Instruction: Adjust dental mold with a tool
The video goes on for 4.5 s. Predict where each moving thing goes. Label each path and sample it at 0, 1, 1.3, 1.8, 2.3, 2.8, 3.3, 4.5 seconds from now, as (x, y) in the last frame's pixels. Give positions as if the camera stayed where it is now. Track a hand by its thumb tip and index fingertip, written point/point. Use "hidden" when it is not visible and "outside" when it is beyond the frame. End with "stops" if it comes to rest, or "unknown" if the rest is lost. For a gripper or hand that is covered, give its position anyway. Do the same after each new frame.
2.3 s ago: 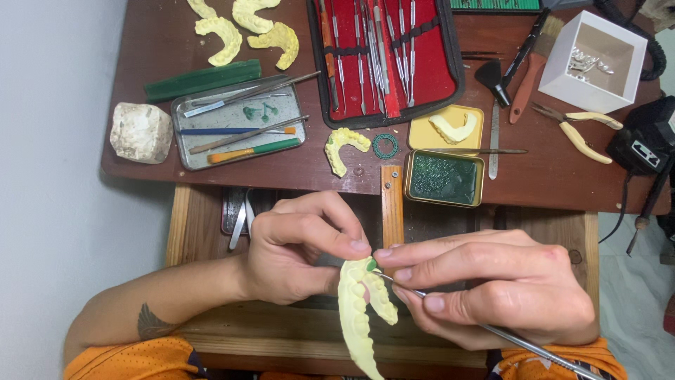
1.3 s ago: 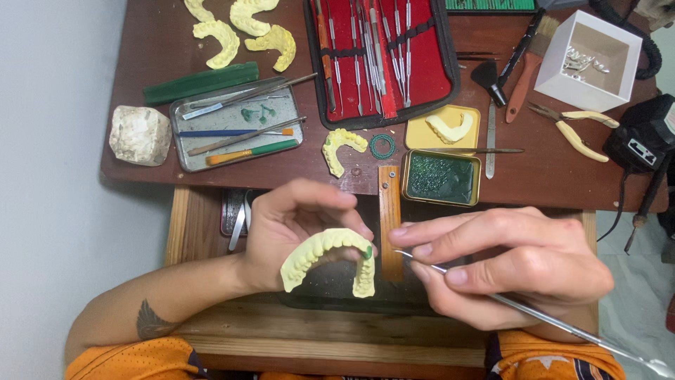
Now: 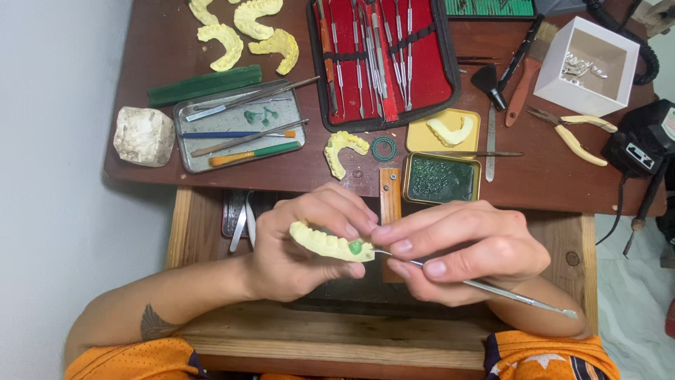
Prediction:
yellow dental mold with green wax tooth: (331, 245) (345, 232) (343, 232) (351, 225) (351, 216) (349, 216) (343, 218) (340, 217)
steel wax carving tool: (475, 284) (465, 289) (458, 290) (457, 293) (456, 290) (454, 295) (437, 298) (441, 288)
left hand: (364, 277)/(349, 236) (349, 263)/(356, 210) (360, 266)/(358, 198) (363, 265)/(343, 198) (361, 256)/(324, 214) (359, 255)/(310, 238) (354, 258)/(305, 248) (362, 258)/(340, 248)
right hand: (396, 274)/(432, 270) (375, 271)/(411, 275) (374, 272)/(412, 281) (377, 279)/(415, 284) (378, 276)/(413, 277) (380, 276)/(405, 280) (391, 290)/(398, 290) (403, 284)/(407, 282)

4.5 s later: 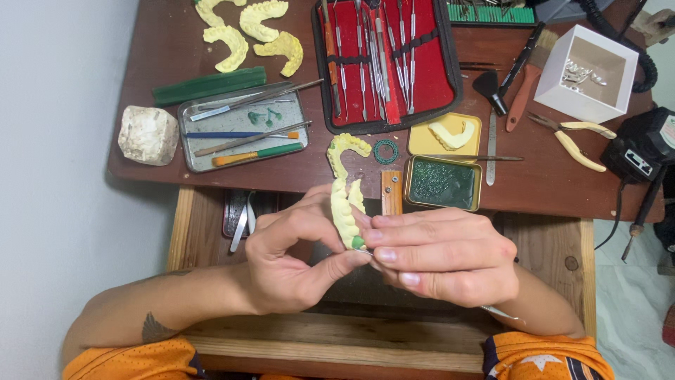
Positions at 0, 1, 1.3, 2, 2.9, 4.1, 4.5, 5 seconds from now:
yellow dental mold with green wax tooth: (344, 216) (341, 218) (340, 218) (348, 217) (384, 228) stops
steel wax carving tool: (443, 288) (428, 301) (426, 301) (446, 300) (485, 254) (494, 263) (494, 266) (497, 256)
left hand: (365, 257)/(344, 248) (364, 257)/(342, 254) (361, 259)/(340, 255) (362, 261)/(346, 251) (375, 265)/(364, 244) (375, 269)/(364, 251) (375, 267)/(364, 252) (375, 262)/(367, 247)
right hand: (406, 284)/(410, 282) (391, 291)/(394, 292) (386, 287)/(393, 290) (399, 291)/(405, 287) (407, 267)/(444, 258) (409, 268)/(447, 265) (410, 272)/(442, 268) (402, 263)/(442, 260)

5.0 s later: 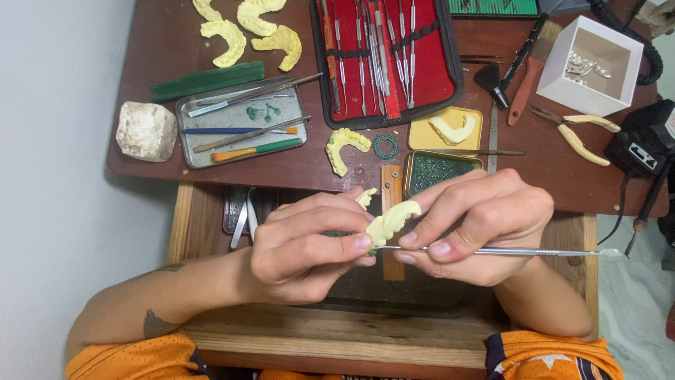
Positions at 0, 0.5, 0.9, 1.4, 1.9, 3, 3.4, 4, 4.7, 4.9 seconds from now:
yellow dental mold with green wax tooth: (386, 225) (381, 227) (378, 214) (376, 234) (376, 270) (345, 244) (350, 271) (353, 274) (356, 288) (356, 293)
steel wax carving tool: (496, 251) (493, 245) (497, 243) (494, 274) (514, 291) (481, 250) (477, 241) (483, 231) (504, 252) (504, 258)
left hand: (373, 258)/(364, 243) (366, 260)/(354, 242) (359, 250)/(347, 209) (360, 263)/(358, 199) (376, 253)/(398, 228) (359, 244)/(351, 195) (352, 266)/(359, 231) (356, 268)/(362, 233) (363, 282)/(362, 245) (368, 283)/(362, 252)
right hand: (400, 259)/(440, 255) (414, 262)/(450, 249) (420, 244)/(458, 236) (416, 256)/(457, 254) (442, 285)/(452, 279) (401, 255)/(427, 244) (412, 260)/(438, 246) (412, 259)/(443, 242) (400, 267)/(442, 259) (399, 268)/(441, 261)

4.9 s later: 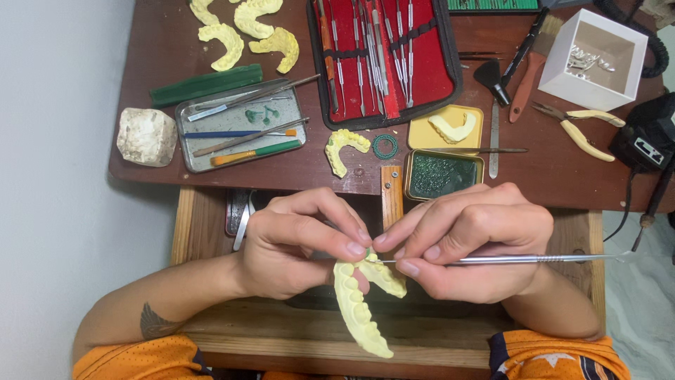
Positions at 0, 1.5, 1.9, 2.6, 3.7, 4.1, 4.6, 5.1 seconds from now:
yellow dental mold with green wax tooth: (354, 296) (345, 296) (343, 295) (342, 298) (334, 298) (332, 277) (330, 244) (336, 245)
steel wax carving tool: (502, 260) (431, 314) (431, 312) (425, 304) (444, 303) (466, 298) (468, 275) (473, 268)
left hand: (367, 286)/(359, 254) (358, 268)/(329, 258) (357, 266)/(327, 258) (358, 271)/(329, 260) (356, 269)/(329, 257) (362, 258)/(348, 230) (362, 236)/(365, 203) (364, 233)/(367, 196)
right hand: (397, 271)/(439, 263) (395, 308)/(392, 298) (394, 303)/(390, 299) (396, 302)/(388, 296) (379, 280)/(411, 296) (390, 280)/(410, 281) (389, 258)/(414, 262) (394, 253)/(419, 256)

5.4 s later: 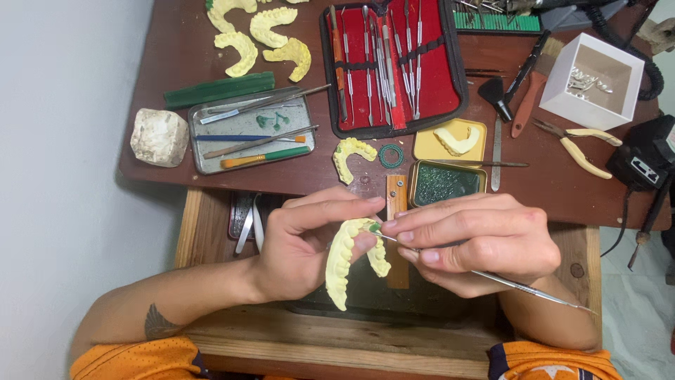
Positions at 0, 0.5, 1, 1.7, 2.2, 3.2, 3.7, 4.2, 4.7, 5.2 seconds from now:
yellow dental mold with green wax tooth: (344, 249) (347, 262) (347, 267) (344, 267) (358, 267) (362, 263) (360, 262) (359, 256) stops
steel wax carving tool: (481, 273) (471, 281) (472, 287) (479, 286) (493, 271) (500, 264) (500, 271) (496, 267) (504, 266) (505, 266)
left hand: (374, 238)/(377, 206) (369, 261)/(355, 229) (367, 260)/(353, 233) (369, 259)/(352, 229) (359, 247)/(377, 227) (364, 244)/(380, 228) stops
right hand: (405, 257)/(430, 260) (402, 270)/(423, 269) (405, 273)/(423, 275) (405, 274)/(435, 275) (412, 266)/(442, 268) (415, 258)/(447, 261) stops

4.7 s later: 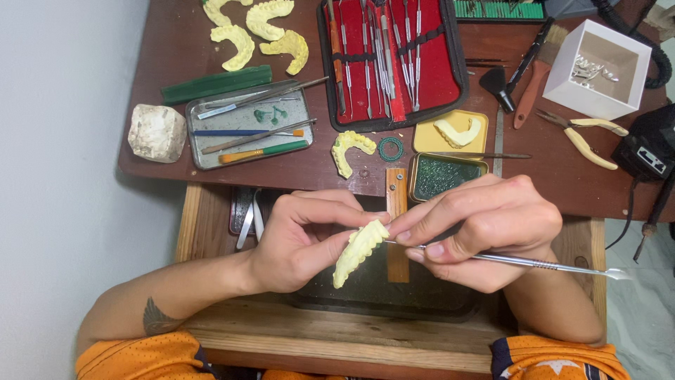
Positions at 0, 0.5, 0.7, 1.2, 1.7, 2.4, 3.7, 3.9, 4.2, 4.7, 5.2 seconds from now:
yellow dental mold with green wax tooth: (359, 249) (358, 248) (342, 237) (342, 181) (332, 205) (343, 241) (365, 242) (361, 242) (358, 244) (355, 247) (354, 255)
steel wax carving tool: (502, 259) (503, 259) (508, 257) (460, 245) (467, 247) (476, 275) (510, 260) (515, 274) (514, 276) (512, 283) (510, 304)
left hand: (364, 234)/(381, 221) (361, 233)/(380, 220) (366, 244)/(384, 214) (351, 190)/(342, 167) (369, 239)/(353, 166) (371, 269)/(354, 217) (381, 278)/(388, 215) (380, 278)/(382, 222) (377, 281)/(376, 225) (376, 287)/(376, 230) (378, 283)/(371, 237)
right hand: (411, 258)/(443, 257) (413, 256)/(441, 255) (426, 254)/(451, 255) (385, 223)/(411, 227) (396, 238)/(424, 235) (408, 275)/(432, 275) (415, 271)/(455, 269) (418, 273)/(454, 278) (417, 274)/(452, 279) (417, 283)/(451, 284) (413, 296)/(433, 297)

